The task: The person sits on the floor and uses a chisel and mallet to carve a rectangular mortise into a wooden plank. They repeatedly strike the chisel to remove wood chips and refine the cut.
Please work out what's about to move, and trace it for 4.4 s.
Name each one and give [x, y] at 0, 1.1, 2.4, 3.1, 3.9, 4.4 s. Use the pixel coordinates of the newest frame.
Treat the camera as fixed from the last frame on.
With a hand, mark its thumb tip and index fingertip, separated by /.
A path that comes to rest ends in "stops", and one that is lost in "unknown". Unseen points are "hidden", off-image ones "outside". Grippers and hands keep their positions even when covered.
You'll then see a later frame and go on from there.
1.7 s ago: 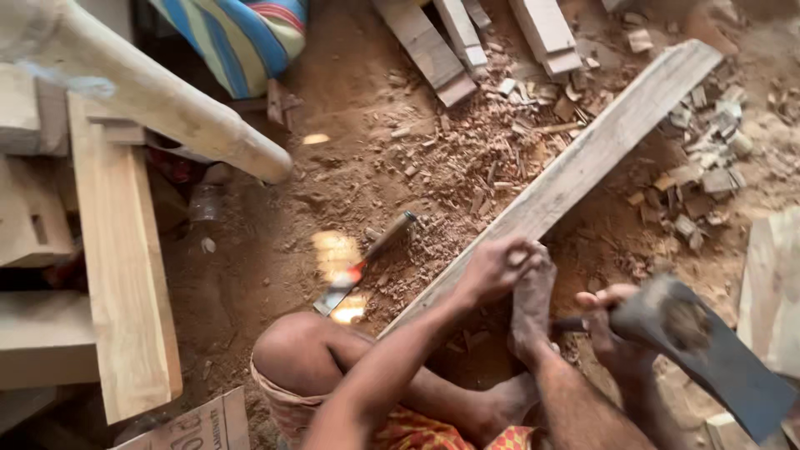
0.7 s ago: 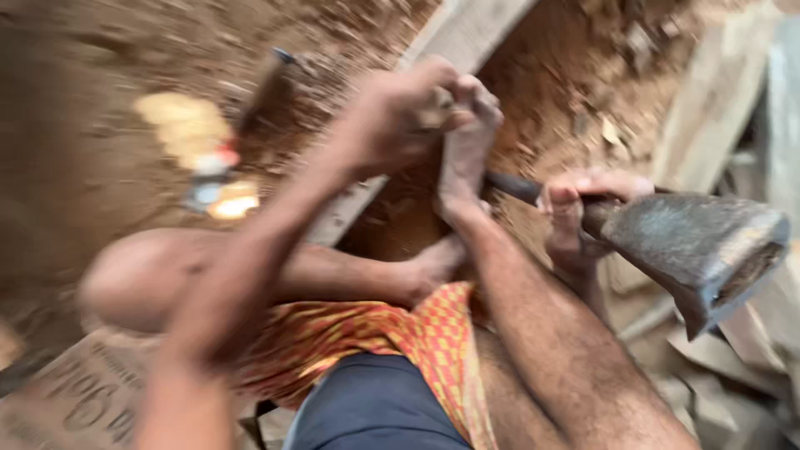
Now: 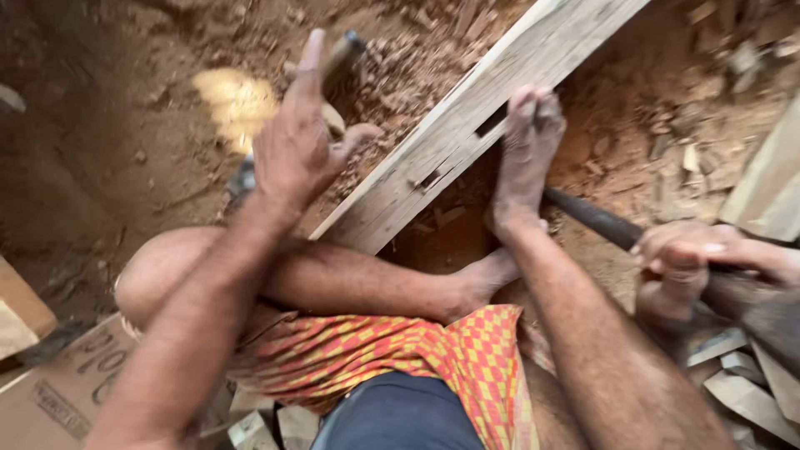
narrow wooden-handled chisel: [312, 125] [363, 158] [461, 210] [446, 158] [509, 118] [386, 225]
iron adze used as a mallet: [738, 294] [746, 315] [731, 287] [568, 190] [751, 219] [710, 266]
left hand: [359, 154]/[369, 97] [420, 190]/[433, 102] [497, 226]/[466, 217] [501, 182]/[482, 167] [572, 123]/[557, 100] [395, 252]/[384, 262]
right hand: [522, 105]/[521, 105] [515, 115]/[516, 88] [511, 92]/[526, 58] [593, 148]/[601, 103] [532, 92]/[528, 74] [508, 96]/[512, 69]

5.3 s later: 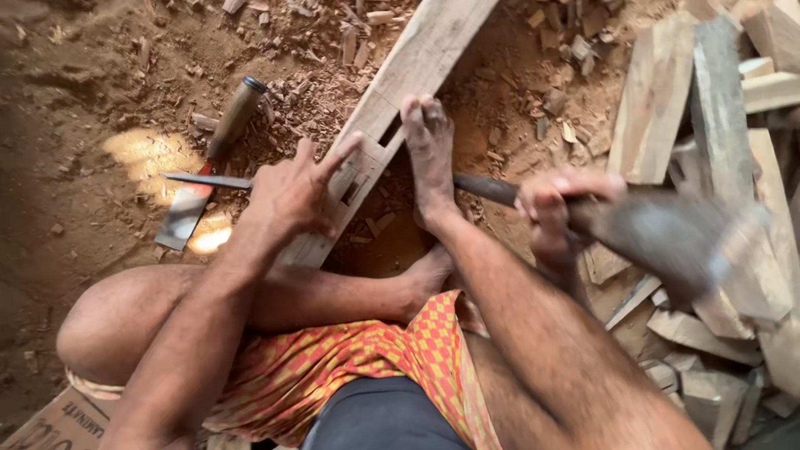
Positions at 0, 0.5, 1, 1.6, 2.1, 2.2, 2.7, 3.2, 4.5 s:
narrow wooden-handled chisel: [260, 186] [347, 140] [380, 162] [384, 185] [390, 155] [393, 149] [403, 123] [405, 121] [389, 126]
iron adze used as a mallet: [631, 229] [651, 260] [673, 245] [595, 215] [701, 157] [449, 142] [643, 120] [657, 156] [546, 199]
left hand: [340, 203]/[336, 121] [389, 159]/[364, 128] [418, 175]/[396, 173] [421, 197]/[401, 186] [433, 160]/[402, 158] [430, 155]/[405, 149] [435, 136]/[423, 127] [433, 132]/[418, 125] [429, 129]/[412, 118]
right hand: [412, 119]/[408, 102] [413, 125]/[424, 112] [396, 150]/[422, 103] [408, 155]/[434, 104] [424, 164]/[439, 133] [442, 190]/[450, 165] [423, 116]/[414, 104] [414, 115]/[410, 100] [406, 120]/[401, 91]

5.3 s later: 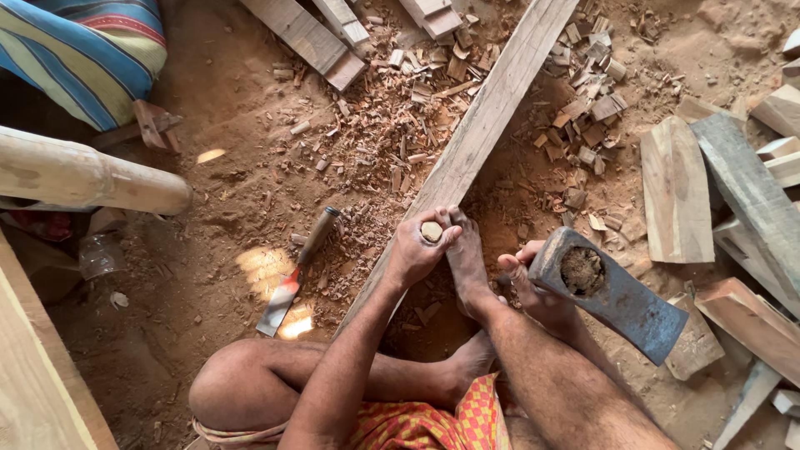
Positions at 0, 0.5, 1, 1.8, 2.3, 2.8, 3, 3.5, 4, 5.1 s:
iron adze used as a mallet: [596, 285] [600, 291] [598, 292] [598, 296] [599, 294] [597, 292] [602, 294] stops

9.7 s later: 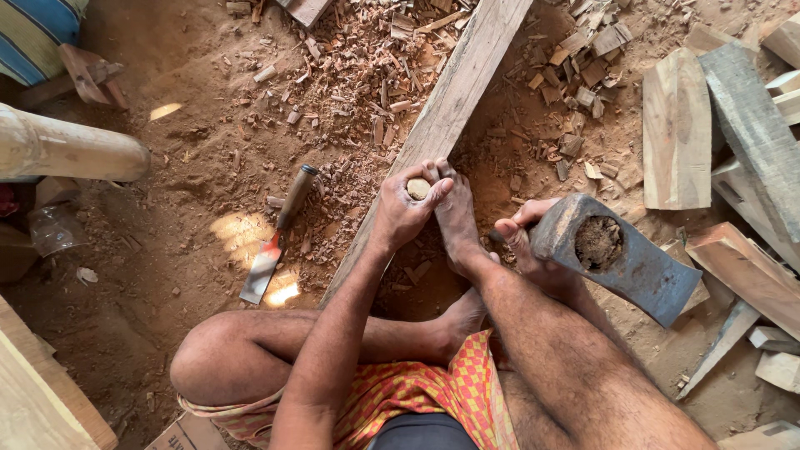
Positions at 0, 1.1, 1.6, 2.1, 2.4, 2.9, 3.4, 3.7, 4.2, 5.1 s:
narrow wooden-handled chisel: [418, 189] [418, 189] [417, 189] [413, 180] [415, 172] [388, 259] [422, 185] [419, 184] [415, 182] [420, 165]
iron adze used as a mallet: [604, 251] [604, 254] [605, 253] [576, 219] [573, 222] [602, 255] [592, 260] [589, 259] stops
left hand: [451, 185]/[435, 189] [452, 186]/[436, 187] [450, 188]/[433, 193] [437, 182]/[430, 183] [437, 182]/[431, 174] [431, 221]/[420, 232] [439, 177]/[432, 187] [439, 177]/[432, 184] [441, 173]/[433, 174] [444, 165]/[430, 175]
right hand: [429, 180]/[426, 166] [426, 174]/[429, 168] [427, 177]/[425, 164] [492, 211]/[501, 205] [459, 189]/[459, 182] [434, 185]/[427, 176] [436, 186]/[427, 170] [433, 186]/[432, 167] [435, 187]/[423, 169] [430, 196]/[423, 166]

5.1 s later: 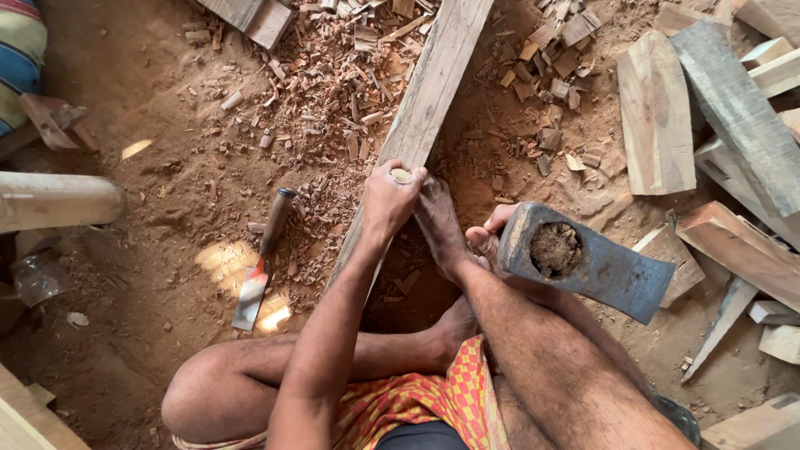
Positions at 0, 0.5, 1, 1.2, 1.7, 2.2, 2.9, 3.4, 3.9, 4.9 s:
narrow wooden-handled chisel: [400, 175] [402, 176] [400, 175] [401, 170] [403, 169] [401, 174] [387, 223] [406, 221] [398, 232] [382, 253]
iron adze used as a mallet: [572, 256] [578, 259] [570, 255] [570, 246] [569, 232] [582, 225] [660, 240] [664, 226] [524, 202] [622, 237]
left hand: [423, 172]/[411, 184] [424, 171]/[412, 183] [424, 170]/[411, 180] [424, 169]/[412, 178] [425, 168]/[415, 175] [422, 153]/[419, 149] [424, 228]/[406, 224] [439, 228]/[421, 225] [443, 235]/[439, 216] [424, 236]/[405, 250]
right hand: [413, 205]/[401, 177] [417, 204]/[405, 177] [414, 199]/[404, 179] [409, 196]/[398, 174] [476, 221]/[490, 214] [421, 194]/[426, 175] [444, 193]/[434, 179] [450, 190]/[436, 172] [446, 202]/[439, 198] [421, 199]/[410, 182]

